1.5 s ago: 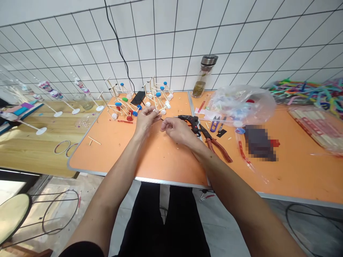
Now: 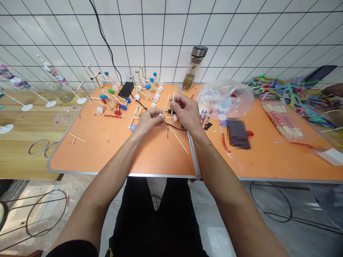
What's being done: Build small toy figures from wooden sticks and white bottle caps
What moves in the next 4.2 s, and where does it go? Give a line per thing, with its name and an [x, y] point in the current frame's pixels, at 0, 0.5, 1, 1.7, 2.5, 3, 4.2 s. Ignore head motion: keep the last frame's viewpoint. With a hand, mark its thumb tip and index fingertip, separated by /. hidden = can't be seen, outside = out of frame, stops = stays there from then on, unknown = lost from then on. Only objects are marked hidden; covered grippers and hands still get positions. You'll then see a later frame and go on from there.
wooden stick with two white bottle caps: [169, 118] [169, 117] [168, 116] [168, 116] [169, 116] [167, 113] [164, 105]
wooden stick: [173, 101] [173, 102] [172, 103] [172, 105] [173, 103] [182, 98] [182, 95]
left hand: [168, 116]/[163, 113] [169, 116]/[163, 113] [170, 116]/[163, 113] [170, 117]/[163, 113] [170, 117]/[164, 112] [166, 117]/[161, 111] [166, 110]/[157, 105]
right hand: [170, 102]/[170, 103] [170, 103]/[170, 104] [171, 105]/[170, 104] [171, 105]/[170, 105] [171, 105]/[171, 105] [178, 95]/[180, 100] [176, 94]/[173, 102]

